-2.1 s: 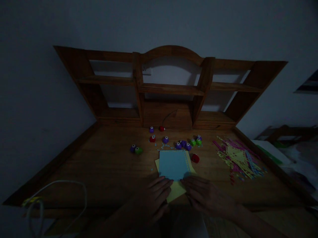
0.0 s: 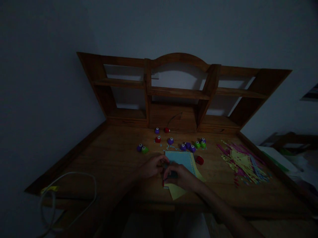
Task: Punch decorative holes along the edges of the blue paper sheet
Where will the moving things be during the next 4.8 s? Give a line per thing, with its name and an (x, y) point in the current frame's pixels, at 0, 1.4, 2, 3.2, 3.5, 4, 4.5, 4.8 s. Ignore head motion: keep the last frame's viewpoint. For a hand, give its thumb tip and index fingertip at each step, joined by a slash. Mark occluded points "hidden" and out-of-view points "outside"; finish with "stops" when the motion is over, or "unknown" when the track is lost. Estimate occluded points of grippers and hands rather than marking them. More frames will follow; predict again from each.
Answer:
punched blue paper strip: hidden (166, 176) (167, 181) (173, 179) (172, 182) (172, 185) (173, 185) (175, 183)
left hand: (167, 170)/(170, 164) (165, 171)/(169, 164) (165, 172)/(168, 165) (167, 181)/(169, 166) (168, 183)/(169, 166) (169, 183)/(169, 166) (170, 180)/(169, 166) (172, 178)/(169, 167)
right hand: (164, 183)/(165, 179) (168, 182)/(168, 177) (168, 184)/(169, 182) (176, 185)/(173, 174) (174, 182)/(174, 177) (177, 185)/(176, 181) (179, 187)/(177, 182) (180, 184)/(178, 177)

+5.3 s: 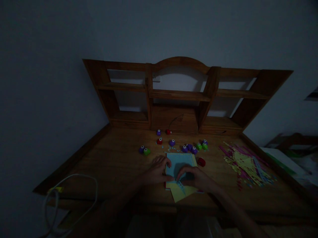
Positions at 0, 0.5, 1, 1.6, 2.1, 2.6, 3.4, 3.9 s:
punched blue paper strip: (181, 187) (178, 186) (181, 190) (184, 195) (185, 194) (186, 198) (187, 198) (197, 206)
left hand: (173, 180)/(171, 168) (174, 180)/(171, 168) (174, 181)/(178, 176) (178, 200)/(185, 186) (179, 200)/(185, 185) (180, 200)/(185, 186) (181, 202)/(186, 185) (187, 203)/(191, 184)
right hand: (182, 185)/(179, 180) (183, 189)/(184, 186) (186, 186)/(183, 178) (187, 187)/(187, 187) (190, 184)/(187, 181) (193, 188)/(191, 186) (196, 188)/(195, 187) (197, 187)/(195, 183)

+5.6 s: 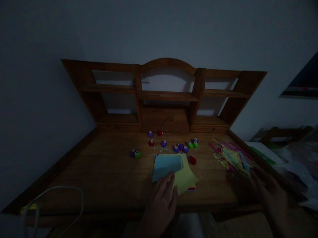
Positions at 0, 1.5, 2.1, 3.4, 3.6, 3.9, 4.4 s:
blue paper sheet: (167, 166) (174, 167) stops
left hand: (174, 189)/(177, 176) (168, 182)/(169, 180) (173, 178)/(172, 180) (173, 178)/(170, 179) (172, 178)/(170, 179) (164, 179)/(165, 175) (158, 183)/(159, 180)
right hand: (250, 172)/(252, 169) (189, 181)/(186, 174) (181, 178)/(183, 179) (183, 177)/(185, 174) (185, 177)/(187, 173) (189, 176)/(191, 173) (201, 179)/(198, 172)

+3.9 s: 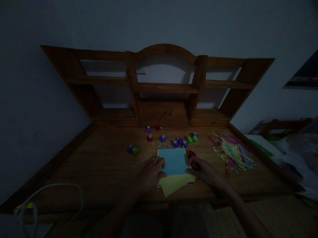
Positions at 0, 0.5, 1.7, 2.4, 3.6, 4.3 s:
left hand: (164, 174)/(164, 170) (157, 178)/(157, 176) (173, 175)/(168, 170) (171, 177)/(168, 168) unknown
right hand: (189, 171)/(191, 168) (201, 174)/(198, 167) (179, 173)/(182, 172) (181, 176)/(181, 167) (193, 169)/(193, 164) (189, 191)/(179, 180)

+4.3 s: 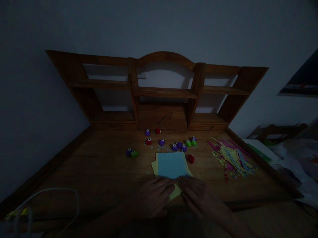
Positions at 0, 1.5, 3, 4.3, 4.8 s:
left hand: (169, 200)/(176, 189) (143, 169)/(149, 164) (158, 169)/(163, 163) (160, 171)/(163, 163) (160, 172)/(163, 163)
right hand: (188, 197)/(178, 185) (206, 176)/(203, 172) (159, 182)/(159, 178) (161, 183)/(162, 178) (162, 185)/(163, 182)

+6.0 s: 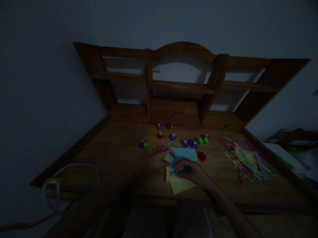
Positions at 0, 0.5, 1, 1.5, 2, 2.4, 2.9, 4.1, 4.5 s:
punched blue paper strip: (174, 172) (175, 177) (175, 176) (176, 173) (177, 177) (176, 172) (177, 176) (183, 178) (181, 178)
left hand: (172, 166)/(174, 158) (171, 166)/(174, 157) (171, 166)/(174, 157) (171, 166)/(175, 158) (171, 166)/(175, 158) (172, 166)/(175, 158) (171, 166)/(175, 159) (177, 192)/(185, 176) (180, 194)/(185, 179)
right hand: (177, 176)/(177, 171) (179, 177)/(177, 170) (179, 175)/(180, 173) (181, 176)/(180, 171) (182, 177)/(181, 173) (184, 177)/(182, 171) (184, 177)/(185, 175) (187, 177)/(188, 176) (188, 175)/(188, 172)

